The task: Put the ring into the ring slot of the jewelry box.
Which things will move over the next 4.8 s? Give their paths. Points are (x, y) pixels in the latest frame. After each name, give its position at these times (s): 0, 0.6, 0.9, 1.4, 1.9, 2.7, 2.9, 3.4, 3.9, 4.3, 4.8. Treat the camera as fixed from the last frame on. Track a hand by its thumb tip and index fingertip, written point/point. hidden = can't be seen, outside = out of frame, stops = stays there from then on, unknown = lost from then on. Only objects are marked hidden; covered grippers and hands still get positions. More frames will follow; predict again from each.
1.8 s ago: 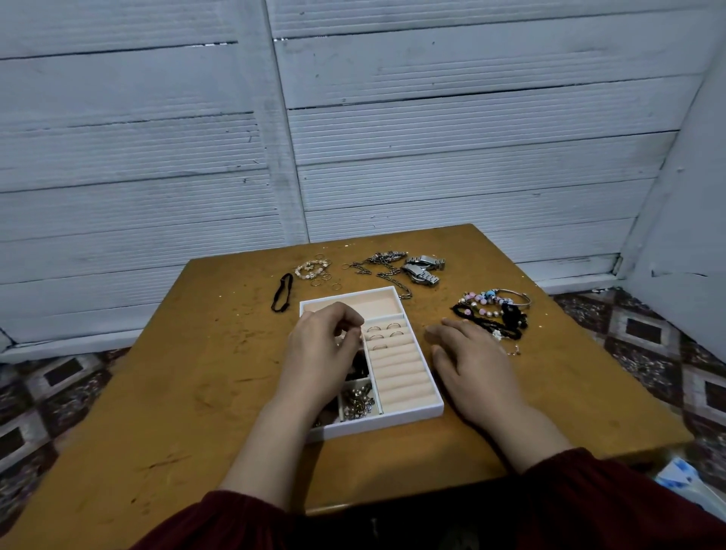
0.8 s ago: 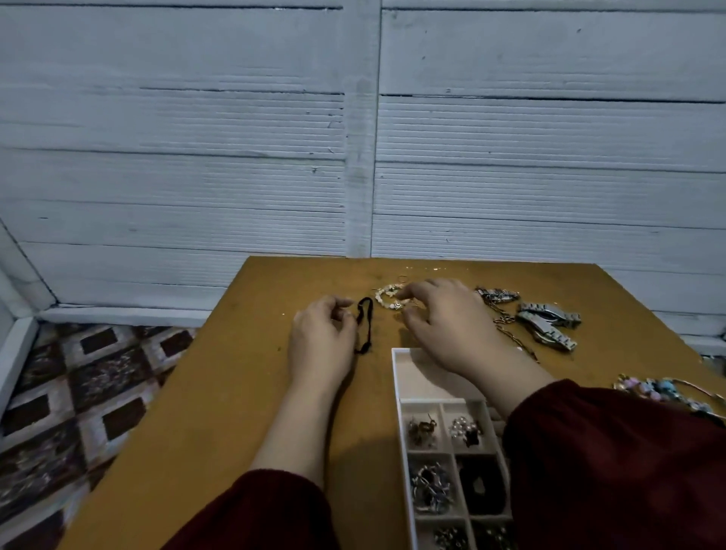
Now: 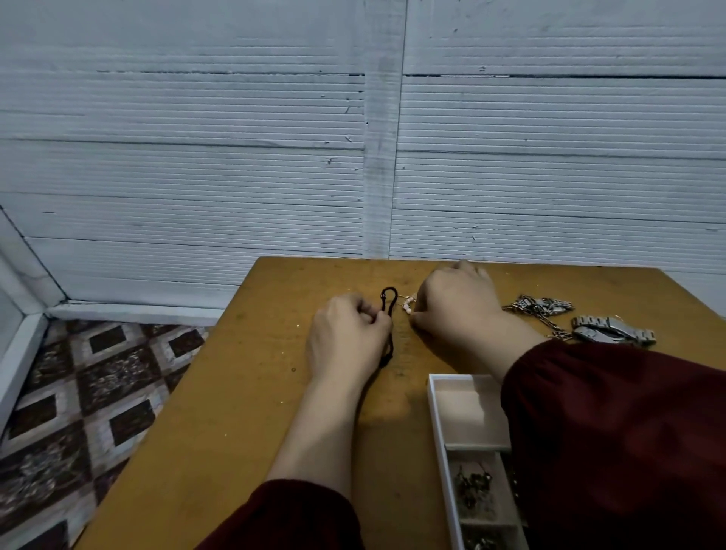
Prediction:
black cord bracelet: (387, 324) (385, 308) (385, 305) (383, 316) (403, 362) (524, 471) (535, 463) (557, 460) (557, 477) (581, 487) (569, 491)
pale beaded charm bracelet: (411, 305) (423, 289) (432, 275) (452, 292) (503, 326) (656, 482) (689, 491) (701, 476) (698, 465) (701, 464) (703, 448)
left hand: (379, 311)/(377, 318) (379, 297)/(377, 302) (378, 294)/(378, 296) (373, 309)/(376, 307) (387, 349)/(395, 350) (491, 460)/(503, 460) (499, 457)/(517, 453) (530, 454)/(545, 436) (532, 465)/(542, 445) (582, 473)/(546, 435) (603, 473)/(589, 468)
right hand: (407, 305)/(422, 294) (425, 266)/(432, 266) (437, 240)/(439, 243) (465, 253)/(464, 263) (536, 288)/(525, 291) (715, 452)/(701, 462) outside outside outside outside outside

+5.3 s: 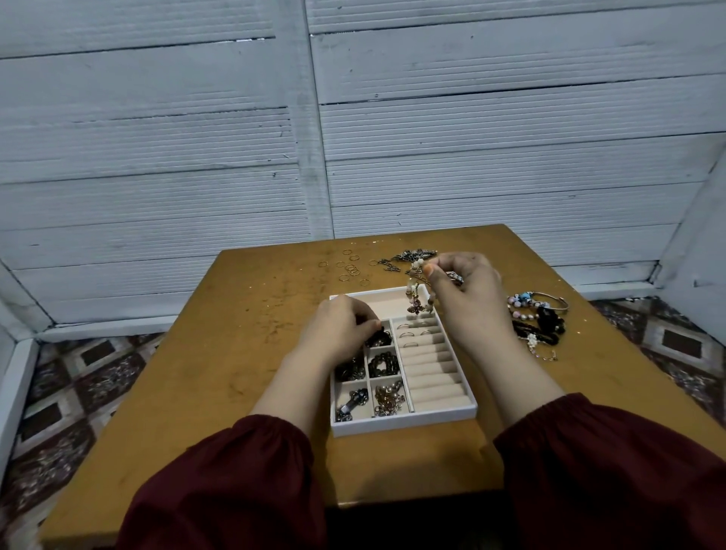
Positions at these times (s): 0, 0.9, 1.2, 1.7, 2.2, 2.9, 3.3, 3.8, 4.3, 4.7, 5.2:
pale beaded charm bracelet: (420, 288) (415, 289) (409, 291) (409, 285) (411, 286) (411, 287) (402, 291) (358, 324) (345, 393) (349, 398) (352, 400)
left hand: (379, 322)/(378, 327) (387, 322)/(382, 318) (389, 331)/(380, 323) (375, 306)/(372, 314) (391, 324)/(389, 316) (380, 327)/(376, 330) (354, 313)/(356, 317) (314, 357)/(304, 335) (308, 368)/(298, 340) stops
right hand: (426, 262)/(425, 271) (421, 263)/(418, 268) (414, 264)/(414, 277) (413, 259)/(414, 270) (414, 260)/(417, 273) (413, 260)/(417, 271) (405, 264)/(404, 276) (367, 297)/(364, 308) (342, 365)/(343, 377) (353, 363)/(352, 365) (353, 368)/(350, 366)

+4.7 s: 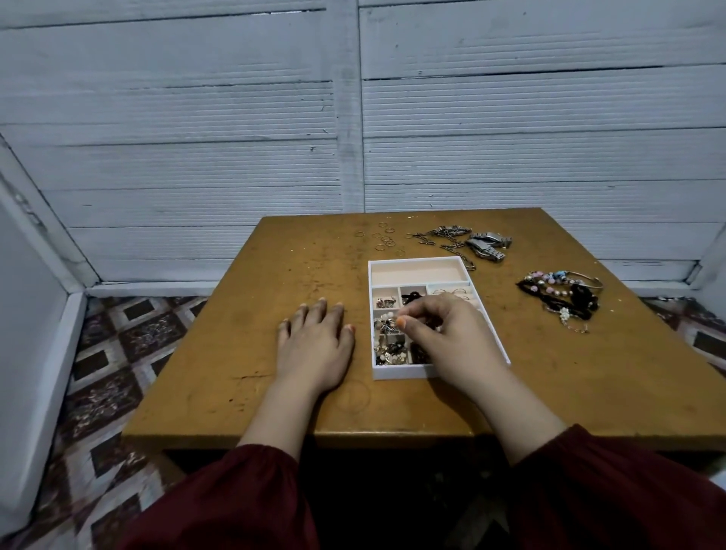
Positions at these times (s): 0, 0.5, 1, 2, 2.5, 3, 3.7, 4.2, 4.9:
pale beaded charm bracelet: (391, 345) (392, 347) (387, 345) (372, 339) (392, 348) stops
right hand: (397, 314)/(396, 315) (395, 319)/(392, 317) (387, 334)/(396, 337) (356, 345)/(362, 336) (397, 330)/(394, 330) (400, 331)/(384, 335) (380, 345)/(388, 329) (390, 330)/(378, 330) (397, 333)/(373, 338)

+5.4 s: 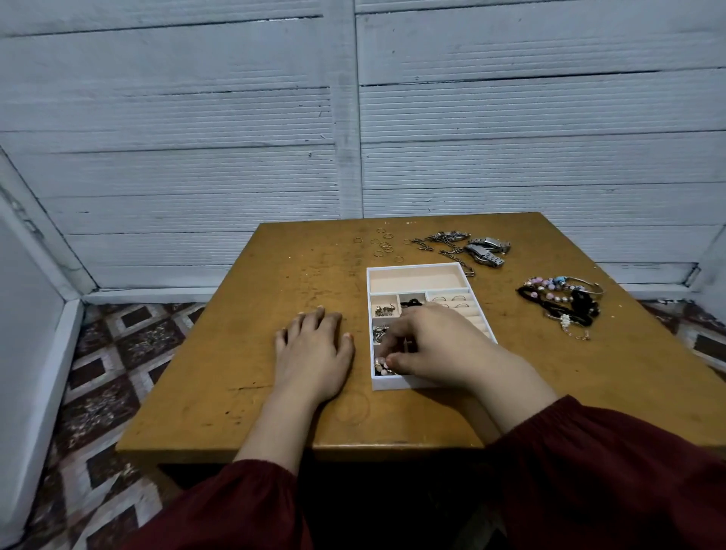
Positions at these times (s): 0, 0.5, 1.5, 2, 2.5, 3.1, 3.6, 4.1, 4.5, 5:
left hand: (349, 329)/(338, 307) (348, 328)/(338, 307) (348, 328)/(338, 308) (343, 316)/(339, 305) (394, 256)/(394, 247) (420, 230)/(428, 223) (401, 247)/(401, 242) (404, 256)/(403, 252) (403, 265)/(400, 257) (402, 263)/(400, 256)
right hand: (385, 358)/(378, 355) (408, 341)/(385, 347) (403, 353)/(388, 358) (411, 314)/(388, 320) (436, 267)/(425, 266) (464, 236)/(452, 232) (409, 232)/(405, 228) (403, 234)/(403, 233) (403, 235)/(404, 230) (411, 236)/(413, 233)

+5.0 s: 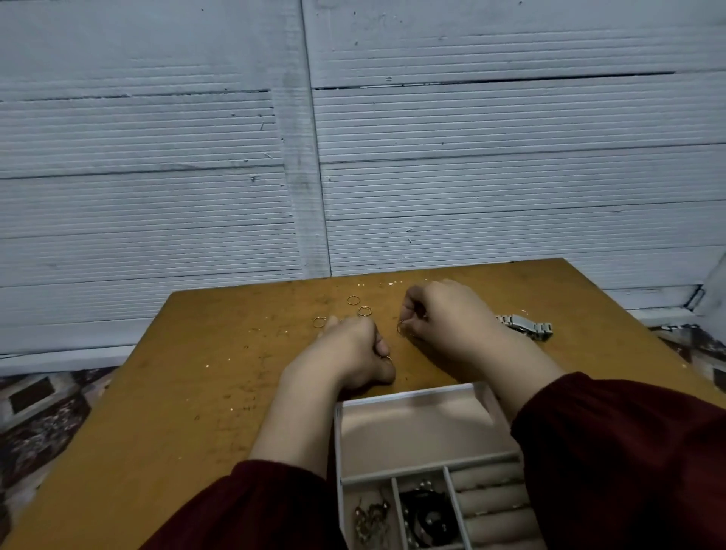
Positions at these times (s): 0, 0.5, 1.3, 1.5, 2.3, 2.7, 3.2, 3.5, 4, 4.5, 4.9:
thin gold ring: (388, 359) (409, 369) (519, 549) (511, 540) (496, 543) (492, 539) outside outside outside stops
thin gold ring: (403, 329) (447, 356) (550, 528) (540, 526) (524, 531) (526, 527) (529, 532) stops
left hand: (390, 366)/(387, 354) (403, 375)/(408, 367) outside outside outside/(514, 548) (484, 549)/(507, 544) outside outside outside outside outside
right hand: (401, 320)/(404, 319) (454, 351)/(455, 350) (567, 532)/(572, 537) (560, 528)/(560, 539) (563, 542)/(537, 546) (556, 542)/(534, 545) outside (612, 529)/outside (611, 525)/(597, 548) (618, 530)/outside (605, 523)/outside

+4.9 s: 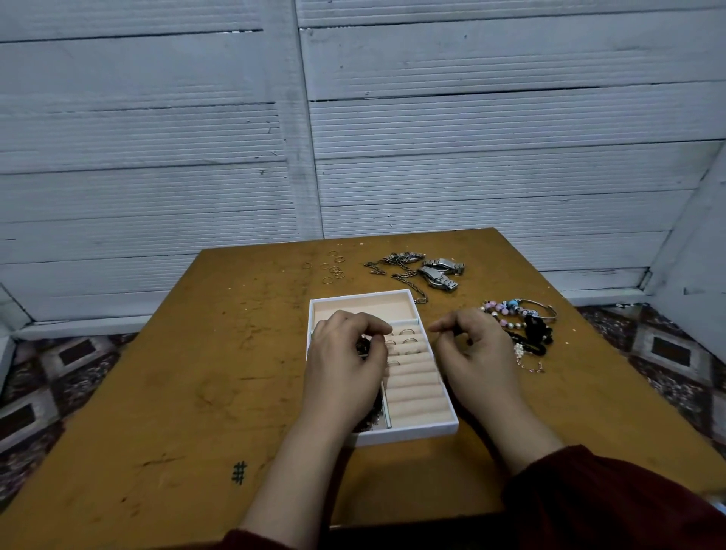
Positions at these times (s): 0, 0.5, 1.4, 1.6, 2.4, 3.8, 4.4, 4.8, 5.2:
thin gold ring: hidden hidden (328, 277) (330, 277) (326, 280) (328, 266) (390, 340) (392, 352) (391, 355)
thin gold ring: hidden hidden (335, 272) (335, 272) (335, 274) (368, 265) (420, 335) (415, 351) (414, 358)
left hand: (377, 335)/(393, 329) (341, 272)/(350, 268) (325, 276)/(327, 270) (328, 275)/(330, 271) (326, 276)/(327, 272) (321, 271)/(326, 259) (377, 338)/(397, 331) (379, 353)/(397, 342) (377, 353)/(395, 345)
right hand: (441, 331)/(430, 332) (377, 283)/(364, 283) (336, 266)/(342, 266) (333, 268)/(340, 266) (334, 271)/(334, 265) (369, 264)/(367, 260) (430, 339)/(423, 331) (427, 351)/(419, 345) (427, 352)/(415, 346)

